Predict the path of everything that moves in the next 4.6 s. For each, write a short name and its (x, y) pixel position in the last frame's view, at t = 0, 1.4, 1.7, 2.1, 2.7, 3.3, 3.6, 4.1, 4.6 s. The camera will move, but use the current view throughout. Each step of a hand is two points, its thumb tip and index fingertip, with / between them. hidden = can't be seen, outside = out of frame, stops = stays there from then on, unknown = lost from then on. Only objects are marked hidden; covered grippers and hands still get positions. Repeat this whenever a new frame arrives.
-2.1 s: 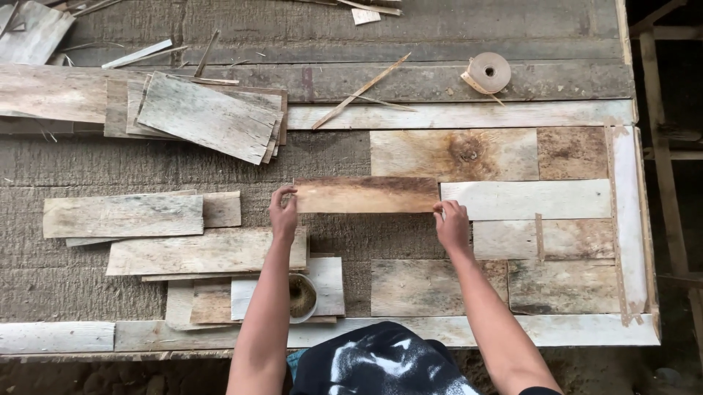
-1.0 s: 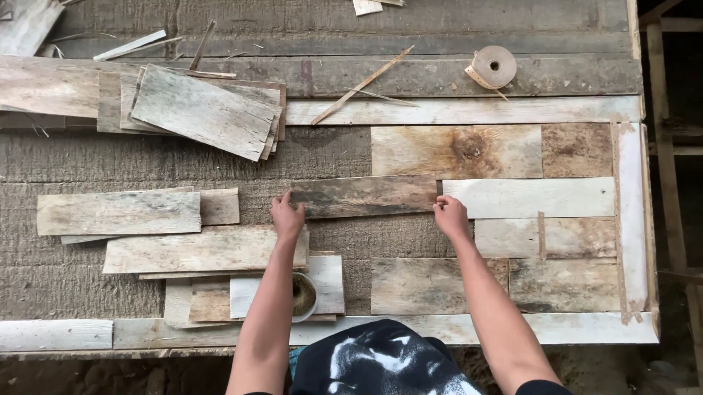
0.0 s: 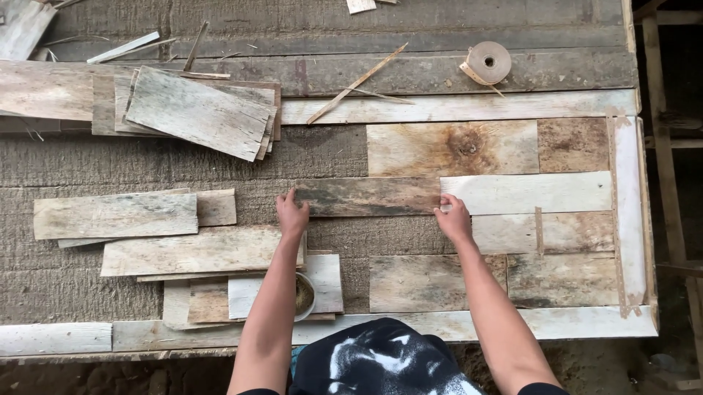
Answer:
left hand: (308, 205)/(296, 190) (295, 185)/(289, 182) (297, 199)/(288, 193) (309, 208)/(294, 196) (313, 204)/(296, 191) (318, 207)/(296, 189) (320, 213)/(296, 186) stops
right hand: (433, 211)/(439, 198) (440, 190)/(445, 185) (445, 197)/(445, 194) (439, 203)/(436, 199) (443, 199)/(440, 192) (429, 208)/(439, 178) (427, 215)/(432, 178) (431, 217)/(431, 176) (430, 222)/(431, 176)

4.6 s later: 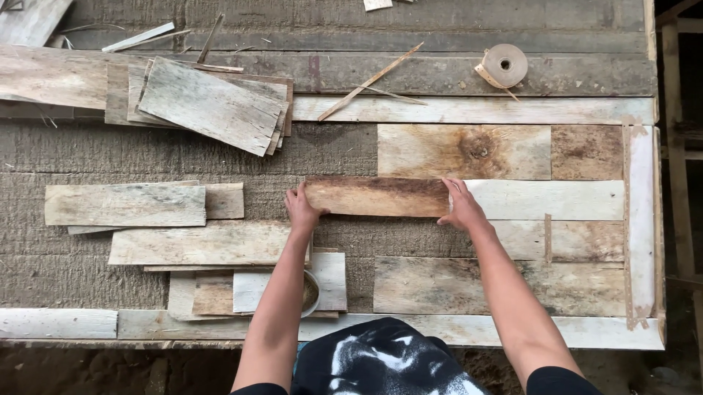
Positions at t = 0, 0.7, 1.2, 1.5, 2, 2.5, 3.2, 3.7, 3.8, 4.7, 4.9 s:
small plastic cup with sponge: (309, 294) (309, 294) (309, 294) (309, 294) (309, 294) (309, 294) (294, 292) (304, 288) (316, 284) (390, 242) (393, 241)
left hand: (330, 213)/(305, 183) (326, 214)/(305, 184) (327, 215)/(304, 185) (327, 216)/(305, 186) (320, 213)/(301, 189) (275, 270)/(262, 261) (276, 295)/(271, 289) (282, 288)/(285, 289) (291, 284)/(296, 279) (372, 247)/(372, 240) (377, 247)/(375, 242)
right hand: (438, 226)/(441, 180) (441, 220)/(440, 185) (434, 226)/(441, 185) (434, 220)/(440, 185) (439, 218)/(442, 204) (394, 266)/(387, 263) (353, 298)/(354, 287) (351, 317)/(349, 320) (354, 321)/(353, 314) (435, 305)/(430, 301) (437, 297)/(433, 294)

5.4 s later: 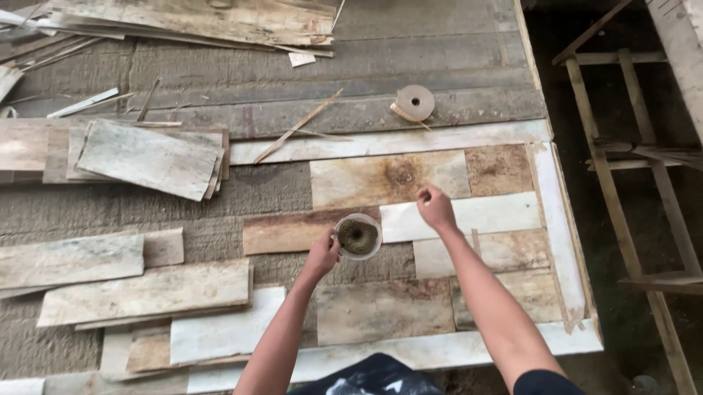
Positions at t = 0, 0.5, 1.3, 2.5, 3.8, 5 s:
small plastic cup with sponge: (357, 236) (362, 221) (359, 260) (391, 307) (418, 297) (418, 297)
roll of brown paper tape: (414, 103) (414, 98) (432, 201) (464, 292) (452, 277) (481, 283)
left hand: (337, 242)/(340, 237) (347, 222)/(346, 219) (341, 270)/(341, 264) (371, 310)/(370, 298) (441, 258)/(434, 259) (436, 257)/(432, 257)
right hand: (421, 197)/(418, 196) (404, 120)/(410, 99) (442, 197)/(439, 197) (479, 299)/(476, 292) (464, 307)/(459, 289) (479, 306)/(487, 295)

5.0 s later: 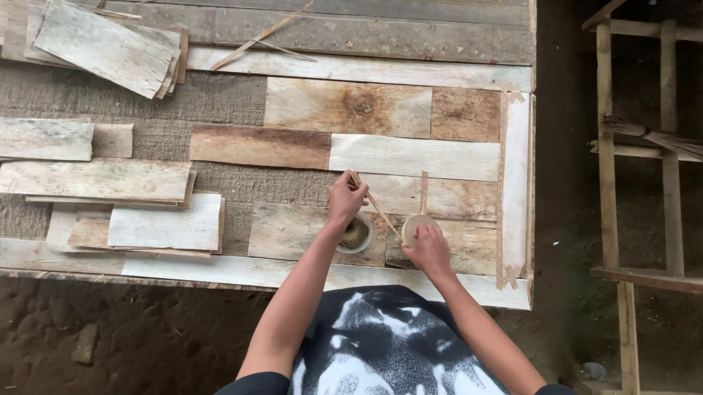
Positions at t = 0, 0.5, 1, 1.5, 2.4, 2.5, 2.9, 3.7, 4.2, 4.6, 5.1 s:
strip of brown perforated tape: (373, 204) (374, 215) (378, 220) (368, 201) (359, 190) (345, 194) (322, 193) (329, 189) (326, 183) stops
left hand: (363, 187)/(360, 187) (367, 194)/(361, 197) (369, 211)/(373, 201) (377, 211)/(377, 197) (322, 183)/(316, 184) (322, 186)/(316, 185) (334, 193)/(327, 189) (313, 176)/(310, 176) (304, 174)/(303, 171) (309, 174)/(302, 162) (297, 172)/(285, 161)
right hand: (405, 247)/(415, 238) (388, 251)/(394, 243) (393, 259)/(391, 249) (413, 257)/(413, 254) (406, 196)/(406, 204) (395, 195)/(398, 194) (327, 202)/(324, 198) (347, 203)/(346, 200) (351, 198)/(349, 196) (348, 197)/(343, 196) (355, 199)/(353, 197)

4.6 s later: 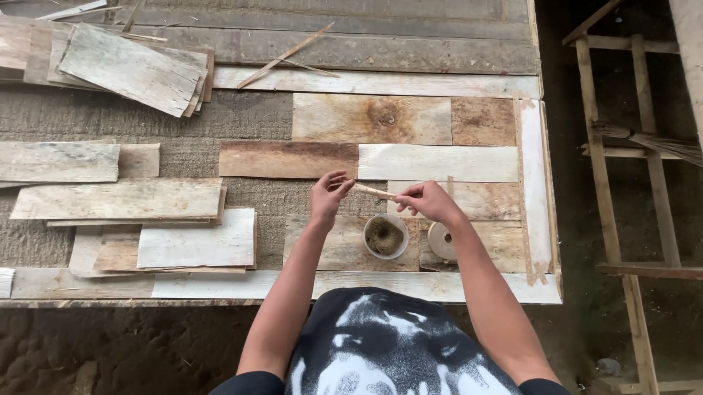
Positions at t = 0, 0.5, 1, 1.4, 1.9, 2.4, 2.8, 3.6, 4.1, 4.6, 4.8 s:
strip of brown perforated tape: (373, 191) (372, 190) (364, 189) (365, 191) (391, 200) (390, 205) (390, 207) (376, 189) (383, 195) (384, 173) (400, 180)
left hand: (354, 182)/(345, 171) (344, 180)/(330, 171) (332, 179)/(321, 173) (341, 174)/(339, 166) (388, 208)/(393, 201) (385, 212)/(394, 199) (387, 208)/(393, 193) (379, 195)/(379, 165) (388, 203)/(395, 170) (364, 184)/(365, 180) (383, 191)/(386, 186)
right hand: (401, 201)/(395, 200) (407, 202)/(403, 200) (404, 203)/(399, 201) (400, 200)/(394, 199) (389, 207)/(389, 205) (388, 215)/(388, 211) (392, 208)/(394, 208) (426, 167)/(434, 156) (388, 196)/(388, 194) (435, 181)/(439, 176) (433, 172)/(437, 164)

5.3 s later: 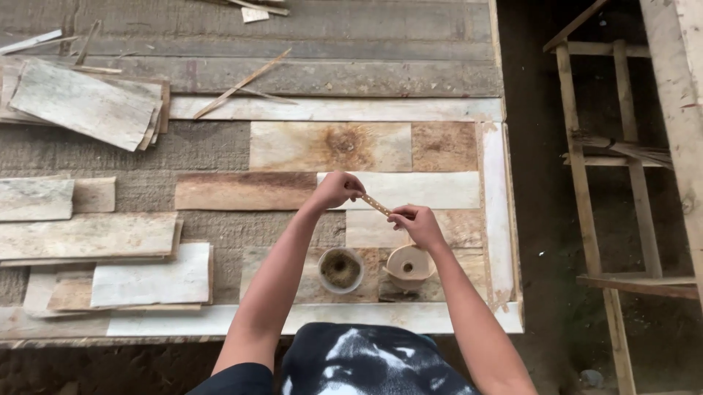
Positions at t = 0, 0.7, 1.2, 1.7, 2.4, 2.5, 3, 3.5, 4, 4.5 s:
strip of brown perforated tape: (376, 204) (404, 158) (409, 150) (407, 150) (316, 246) (312, 256) (312, 272) (318, 259) (321, 259) (317, 255)
left hand: (362, 197)/(365, 192) (401, 133)/(400, 129) (407, 126)/(407, 122) (402, 121)/(400, 118) (285, 230)/(281, 227) (280, 239)/(276, 237) (306, 280)/(310, 278) (343, 307)/(344, 277) stops
right hand: (389, 216)/(388, 214) (405, 182)/(408, 183) (408, 173)/(414, 177) (409, 176)/(412, 176) (349, 262)/(351, 258) (345, 273)/(347, 267) (340, 283)/(345, 278) (345, 281)/(345, 280) (346, 285)/(347, 297) (345, 283)/(343, 292)

